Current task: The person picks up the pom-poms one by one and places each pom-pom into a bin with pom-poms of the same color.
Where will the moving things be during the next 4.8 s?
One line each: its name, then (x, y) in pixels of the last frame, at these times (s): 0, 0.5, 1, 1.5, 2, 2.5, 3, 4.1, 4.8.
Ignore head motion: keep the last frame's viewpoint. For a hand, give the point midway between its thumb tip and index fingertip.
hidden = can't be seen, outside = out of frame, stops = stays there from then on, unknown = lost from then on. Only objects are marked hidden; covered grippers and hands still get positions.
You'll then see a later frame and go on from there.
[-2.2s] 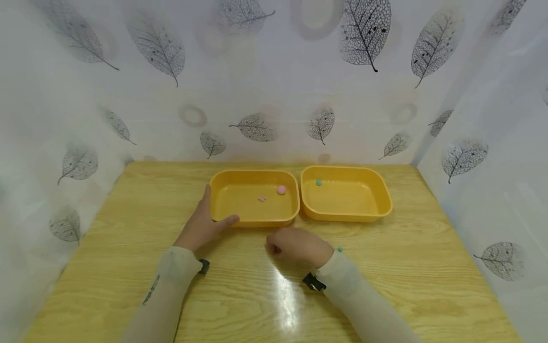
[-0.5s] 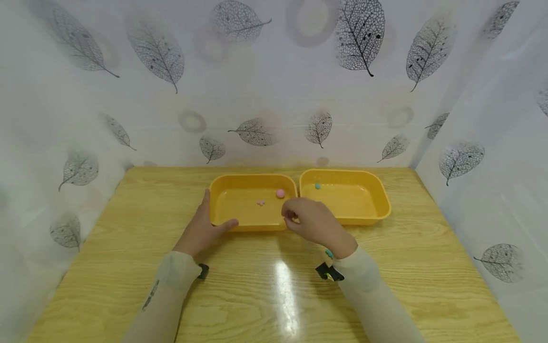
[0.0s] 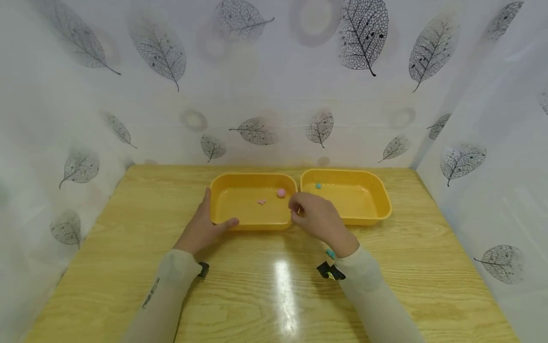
small pink pom-pom: (291, 210) (293, 210) (292, 210) (289, 209) (280, 198) hidden hidden hidden (283, 203)
right hand: (292, 212) (292, 212) (295, 210) (292, 208) (282, 193) (266, 174) (265, 187) (261, 200) (313, 203)

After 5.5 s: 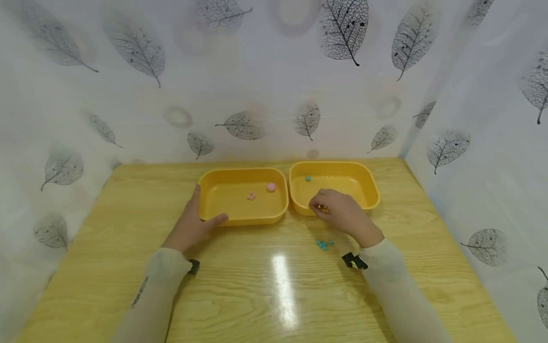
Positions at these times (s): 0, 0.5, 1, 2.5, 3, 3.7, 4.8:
yellow plastic bin: (243, 196) hidden hidden (214, 192) stops
right hand: (311, 211) (312, 211) (311, 211) (310, 210) (304, 213) (303, 216) (331, 238)

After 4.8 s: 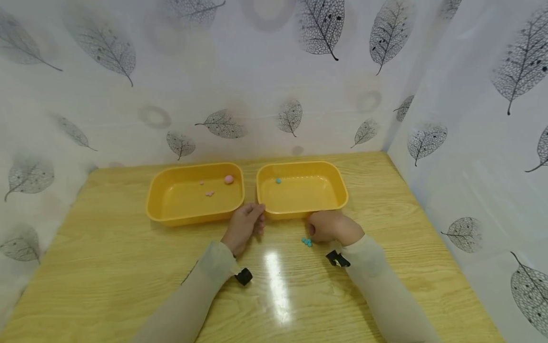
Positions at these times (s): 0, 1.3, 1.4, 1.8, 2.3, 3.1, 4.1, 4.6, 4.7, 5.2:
small blue pom-pom: hidden (315, 192) (315, 196) (313, 200) (313, 198) (313, 195) (308, 174) (297, 160) (295, 160) hidden
right hand: (316, 235) (316, 195) (316, 198) (314, 202) (315, 200) (315, 199) (308, 176) (299, 162) (298, 161) (298, 180)

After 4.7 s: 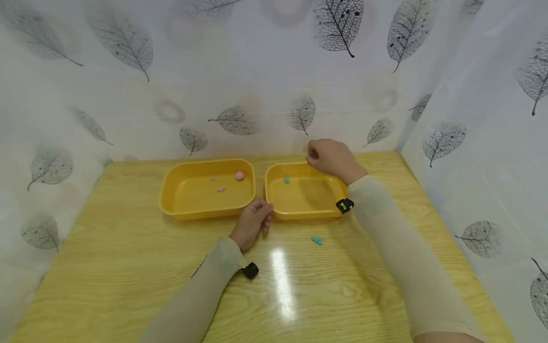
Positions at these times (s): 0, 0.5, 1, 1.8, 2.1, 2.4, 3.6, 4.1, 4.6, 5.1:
small blue pom-pom: (307, 158) hidden hidden (303, 190) stops
right hand: (310, 159) (309, 179) (312, 181) (302, 183) (312, 183) (315, 190) (319, 241) stops

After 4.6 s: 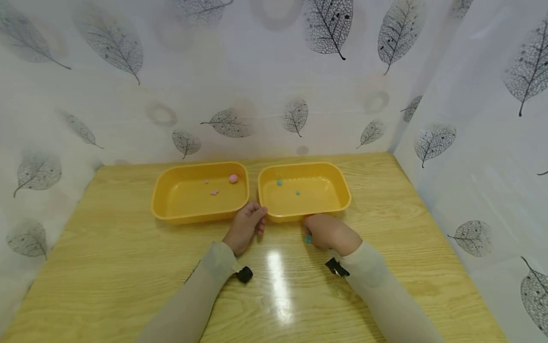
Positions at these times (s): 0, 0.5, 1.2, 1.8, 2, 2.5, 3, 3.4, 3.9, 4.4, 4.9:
right hand: (310, 240) (311, 241) (305, 238) (303, 233) (307, 231) (312, 196) (315, 189) stops

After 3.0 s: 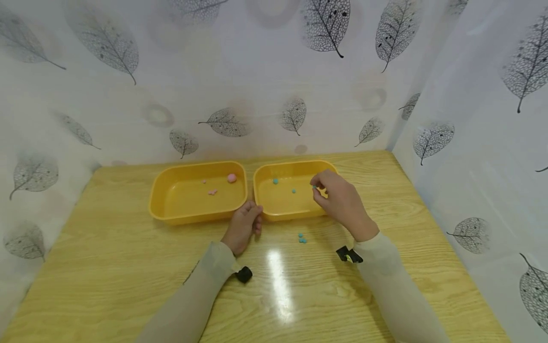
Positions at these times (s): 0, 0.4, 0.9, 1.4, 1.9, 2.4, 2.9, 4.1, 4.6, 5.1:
small blue pom-pom: (313, 187) (312, 187) (314, 188) (315, 186) (312, 183) (303, 175) hidden (288, 191) stops
right hand: (313, 188) (313, 189) (315, 188) (315, 188) (313, 185) (302, 176) (298, 175) (296, 184) (307, 198) (308, 205)

